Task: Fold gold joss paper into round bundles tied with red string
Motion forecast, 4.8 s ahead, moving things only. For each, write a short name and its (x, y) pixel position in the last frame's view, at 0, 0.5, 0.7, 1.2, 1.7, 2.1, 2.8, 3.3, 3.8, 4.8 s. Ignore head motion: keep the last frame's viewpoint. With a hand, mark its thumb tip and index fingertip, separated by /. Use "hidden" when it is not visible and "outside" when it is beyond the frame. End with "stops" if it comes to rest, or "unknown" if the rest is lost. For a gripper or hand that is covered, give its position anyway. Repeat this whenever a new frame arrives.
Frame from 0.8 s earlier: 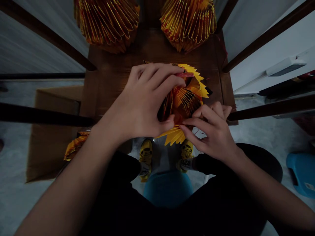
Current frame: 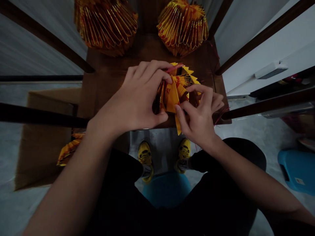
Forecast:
left hand: (162, 108)/(171, 88) (162, 107)/(174, 74) (163, 106)/(175, 74) (178, 100)/(177, 78) (171, 99)/(176, 80) (171, 92)/(172, 95) (168, 92)/(170, 96) (166, 89)/(175, 88) (166, 88)/(181, 78) (159, 104)/(174, 79)
right hand: (178, 108)/(179, 113) (170, 106)/(173, 110) (171, 102)/(170, 105) (192, 115)/(188, 113) (183, 115)/(183, 114) (178, 113)/(174, 100) (168, 110)/(173, 110) (173, 108)/(169, 113) (173, 108)/(165, 108) (184, 115)/(175, 113)

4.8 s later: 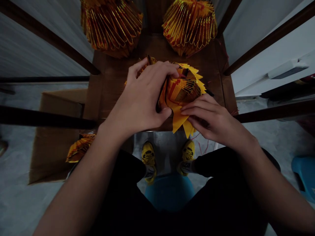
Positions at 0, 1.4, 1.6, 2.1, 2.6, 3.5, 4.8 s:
left hand: (163, 107)/(179, 82) (171, 109)/(186, 77) (169, 110)/(189, 81) (180, 112)/(189, 81) (181, 114)/(188, 79) (172, 113)/(183, 71) (175, 104)/(176, 100)
right hand: (189, 119)/(179, 117) (176, 99)/(179, 105) (176, 97)/(176, 105) (192, 119)/(183, 112) (186, 119)/(180, 108) (177, 101)/(174, 107) (189, 121)/(184, 118)

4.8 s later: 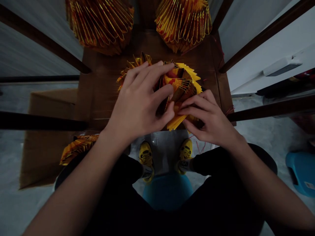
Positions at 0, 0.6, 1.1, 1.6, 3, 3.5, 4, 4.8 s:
left hand: (169, 104)/(170, 99) (170, 106)/(178, 81) (172, 110)/(180, 87) (169, 109)/(181, 87) (163, 100)/(175, 75) (166, 103)/(181, 70) (165, 105)/(180, 67) (166, 106)/(180, 66)
right hand: (184, 121)/(178, 117) (182, 109)/(168, 98) (168, 107)/(169, 109) (172, 109)/(169, 113) (184, 99)/(184, 106) (170, 97)/(175, 106) (169, 97)/(171, 104) (170, 96)/(171, 104)

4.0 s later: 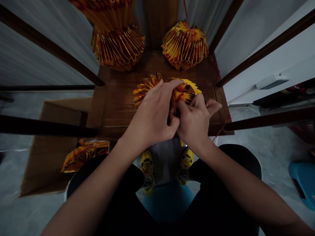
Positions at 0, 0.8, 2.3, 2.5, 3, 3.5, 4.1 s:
left hand: (171, 115)/(184, 85) (172, 116)/(185, 84) (172, 115)/(187, 91) (174, 112)/(186, 92) (178, 106)/(185, 92) (179, 102)/(182, 93) (167, 112)/(180, 91)
right hand: (174, 107)/(175, 114) (175, 107)/(176, 113) (180, 121)/(176, 118) (178, 123)/(173, 117) (177, 125)/(170, 121) (176, 131)/(184, 119) (187, 129)/(177, 116)

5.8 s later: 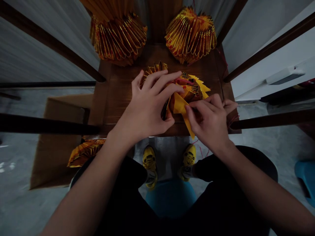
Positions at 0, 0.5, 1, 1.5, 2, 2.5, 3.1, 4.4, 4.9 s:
left hand: (167, 113)/(184, 97) (170, 111)/(190, 86) (171, 114)/(189, 86) (172, 118)/(191, 86) (171, 117)/(188, 85) (175, 118)/(190, 85) (174, 117)/(193, 87) (170, 116)/(191, 83) (168, 116)/(184, 94)
right hand: (188, 107)/(187, 113) (175, 106)/(176, 114) (174, 109)/(174, 111) (183, 118)/(176, 114) (186, 118)/(180, 116) (184, 123)/(180, 108) (188, 132)/(181, 123) (186, 104)/(187, 108) (186, 115)/(180, 113)

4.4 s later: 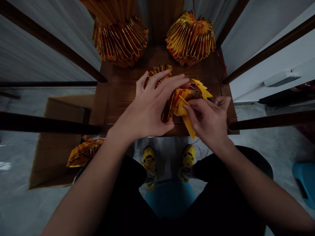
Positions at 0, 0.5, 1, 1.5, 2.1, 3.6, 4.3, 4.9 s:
left hand: (170, 117)/(190, 85) (168, 117)/(184, 95) (171, 115)/(187, 91) (176, 116)/(188, 87) (173, 116)/(188, 86) (180, 121)/(192, 89) (176, 121)/(188, 89) (174, 119)/(190, 89)
right hand: (186, 105)/(186, 109) (185, 116)/(180, 114) (186, 103)/(186, 111) (180, 100)/(180, 109) (176, 97)/(173, 106) (198, 129)/(191, 127) (194, 118)/(183, 118) (184, 101)/(183, 106)

